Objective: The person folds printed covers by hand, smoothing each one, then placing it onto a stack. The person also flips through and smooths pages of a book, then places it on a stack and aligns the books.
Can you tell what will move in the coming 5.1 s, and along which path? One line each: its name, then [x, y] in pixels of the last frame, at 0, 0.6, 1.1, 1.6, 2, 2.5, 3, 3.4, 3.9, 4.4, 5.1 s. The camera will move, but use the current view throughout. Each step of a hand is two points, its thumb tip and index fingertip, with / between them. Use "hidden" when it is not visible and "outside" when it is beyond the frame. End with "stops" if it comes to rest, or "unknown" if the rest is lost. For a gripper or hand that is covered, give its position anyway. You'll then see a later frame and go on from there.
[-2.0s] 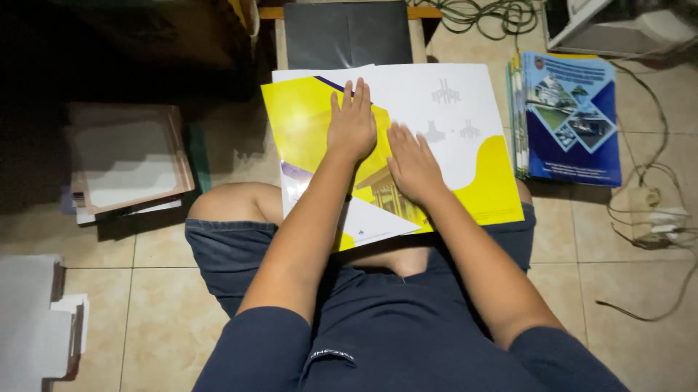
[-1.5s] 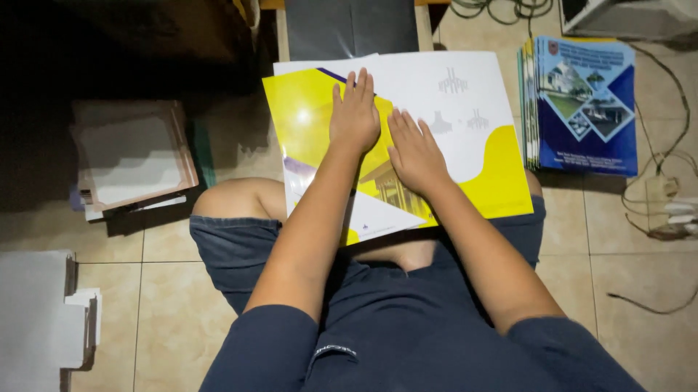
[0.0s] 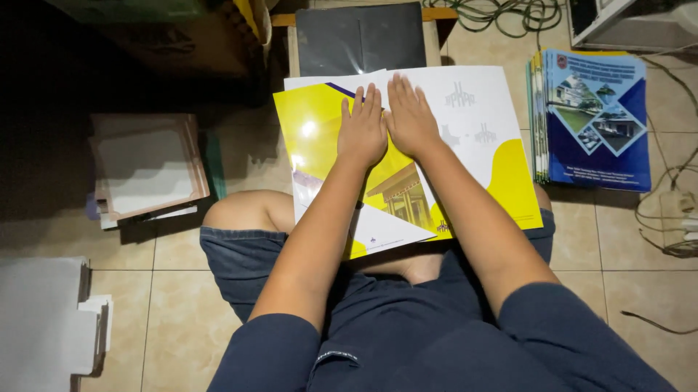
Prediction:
yellow and white printed cover: [347, 166] [344, 164] [343, 162] [344, 163] [346, 166] [345, 167] [343, 167] [356, 171] [344, 95] [431, 160] [627, 111]
yellow and white printed cover: [420, 150] [420, 150] [420, 150] [420, 150] [420, 150] [420, 150] [420, 150] [420, 150] [420, 150] [420, 150] [403, 149]
left hand: [382, 115]/[379, 93] [385, 114]/[379, 90] [385, 114]/[380, 88] [392, 86]/[387, 63] [388, 121]/[384, 95] [383, 119]/[373, 96] [385, 118]/[376, 93] [374, 115]/[381, 88] [429, 212]/[419, 214] [417, 201]/[400, 197] [441, 224]/[455, 199]
right hand: [384, 111]/[389, 84] [383, 104]/[384, 75] [417, 205]/[423, 174] [409, 157]/[407, 132] [408, 159]/[407, 134] [384, 109]/[384, 85] [415, 216]/[423, 187] [418, 191]/[416, 187] [441, 214]/[434, 195] [504, 216]/[482, 218] [611, 166]/[612, 165]

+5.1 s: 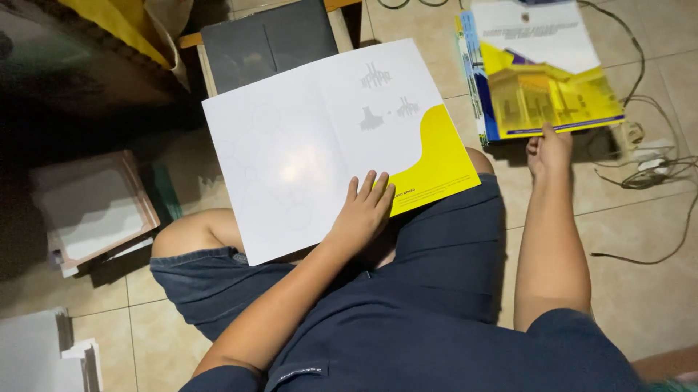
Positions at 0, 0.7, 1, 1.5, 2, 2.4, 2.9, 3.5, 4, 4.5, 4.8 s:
yellow and white printed cover: [542, 65] [530, 72] stops
yellow and white printed cover: [336, 147] [345, 141] [345, 140] [343, 142] [342, 137] [339, 142] [308, 152] [278, 149] [284, 154] [290, 155] [291, 155]
left hand: [386, 212]/[392, 186] [325, 176]/[320, 153] [293, 174]/[291, 157] [252, 170]/[242, 158] [238, 179]/[225, 172] [233, 179]/[221, 172] [247, 183]/[209, 166] [308, 111]/[299, 92] [297, 117]/[291, 96] [298, 118]/[286, 96] [296, 122]/[285, 97]
right hand: [546, 120]/[548, 118] [469, 161]/[476, 147] [473, 160]/[479, 147] [468, 164]/[471, 154] [466, 165]/[467, 152] [466, 159]/[465, 127] [348, 150]/[335, 125] [320, 175]/[327, 142] [315, 148]/[316, 120] [294, 101]/[290, 72] [304, 122]/[306, 93]

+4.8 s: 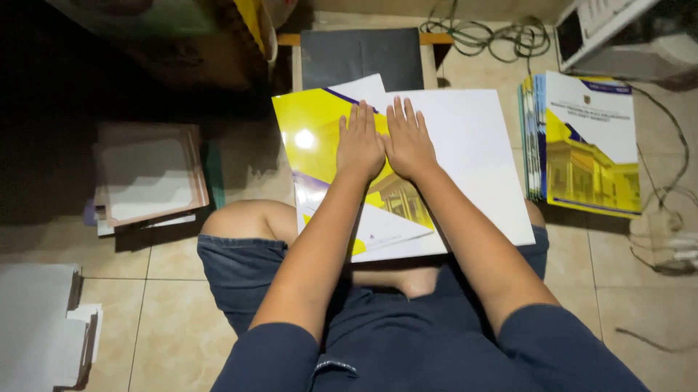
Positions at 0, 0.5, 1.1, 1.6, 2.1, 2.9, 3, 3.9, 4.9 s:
left hand: [377, 133]/[370, 108] [378, 130]/[372, 107] [375, 132]/[372, 108] [375, 132]/[372, 107] [379, 131]/[373, 107] [395, 105]/[390, 81] [394, 89]/[387, 67] [386, 136]/[374, 110] [386, 134]/[374, 110]
right hand: [383, 136]/[389, 109] [377, 118]/[376, 93] [392, 172]/[391, 145] [386, 151]/[387, 124] [374, 109]/[376, 80] [404, 166]/[409, 142] [405, 165]/[410, 141] [392, 149]/[392, 122] [404, 179]/[408, 154]

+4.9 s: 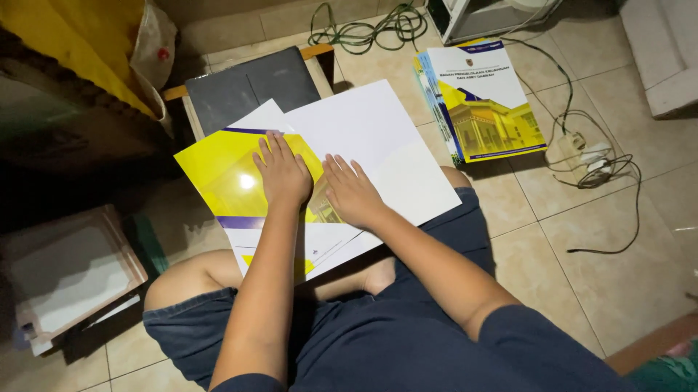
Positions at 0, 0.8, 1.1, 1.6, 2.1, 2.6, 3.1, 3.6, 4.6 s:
left hand: [297, 156]/[280, 137] [299, 158]/[282, 138] [296, 157]/[279, 137] [297, 159]/[279, 139] [298, 160]/[280, 138] [296, 157]/[282, 136] [294, 121]/[277, 104] [293, 124]/[278, 104] [294, 154]/[278, 136]
right hand: [327, 191]/[324, 167] [308, 163]/[302, 138] [325, 193]/[319, 169] [294, 141]/[287, 113] [302, 162]/[288, 139] [316, 175]/[311, 149] [326, 189]/[322, 164] [329, 190]/[323, 164] [309, 177]/[303, 153]

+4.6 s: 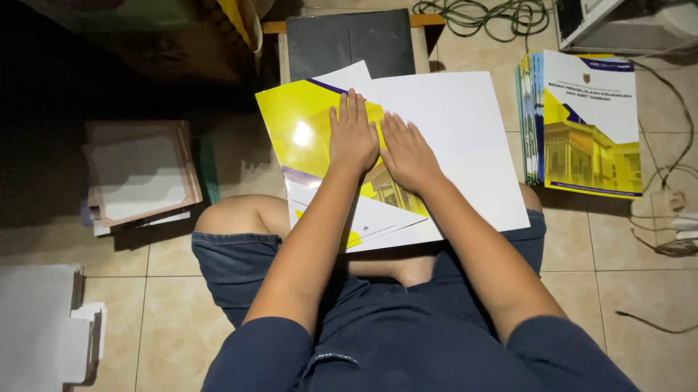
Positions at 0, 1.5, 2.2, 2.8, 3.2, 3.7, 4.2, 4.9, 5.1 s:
yellow and white printed cover: [339, 156] [336, 157] [333, 160] [317, 121] [451, 70] [403, 165] [567, 110] [591, 122] [591, 122]
navy cover with white inside: [409, 159] [409, 159] [409, 159] [409, 159] [409, 159] [409, 159] [409, 159] [396, 153] [395, 152]
left hand: [372, 122]/[361, 98] [374, 91]/[360, 66] [327, 179]/[280, 157] [287, 174]/[265, 159] [382, 188]/[352, 144] [412, 199]/[395, 190] [471, 210]/[468, 196] [410, 239]/[427, 200] [413, 237]/[431, 200]
right hand: [380, 149]/[380, 123] [385, 148]/[385, 121] [395, 151]/[395, 148] [411, 171]/[427, 155] [550, 195]/[547, 172] [470, 241]/[481, 221] [592, 196]/[604, 186] [536, 176]/[525, 179] [506, 176]/[516, 165]

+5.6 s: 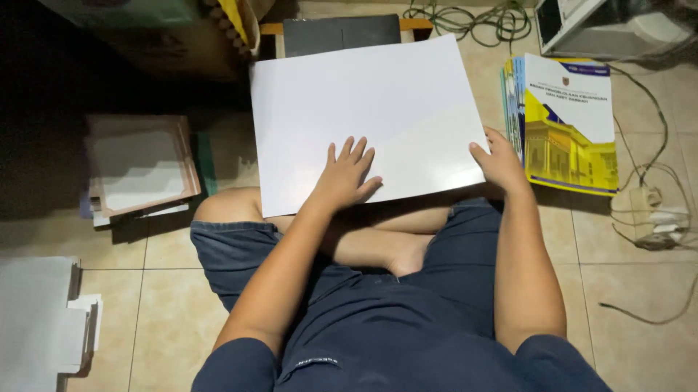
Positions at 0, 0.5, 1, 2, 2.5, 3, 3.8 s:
navy cover with white inside: [368, 123] [335, 128] [330, 141] [331, 148] [326, 149] [325, 118] [333, 123]
left hand: [384, 181]/[373, 152] [365, 142]/[369, 128] [364, 129]/[360, 100] [360, 122]/[353, 98] [360, 118]/[354, 95] [358, 98]/[356, 72] [366, 70]/[358, 46]
right hand: [469, 141]/[478, 125] [379, 158]/[380, 132] [377, 163]/[371, 140] [361, 114]/[362, 86] [398, 182]/[399, 157] [391, 169]/[388, 147] [385, 162]/[388, 135]

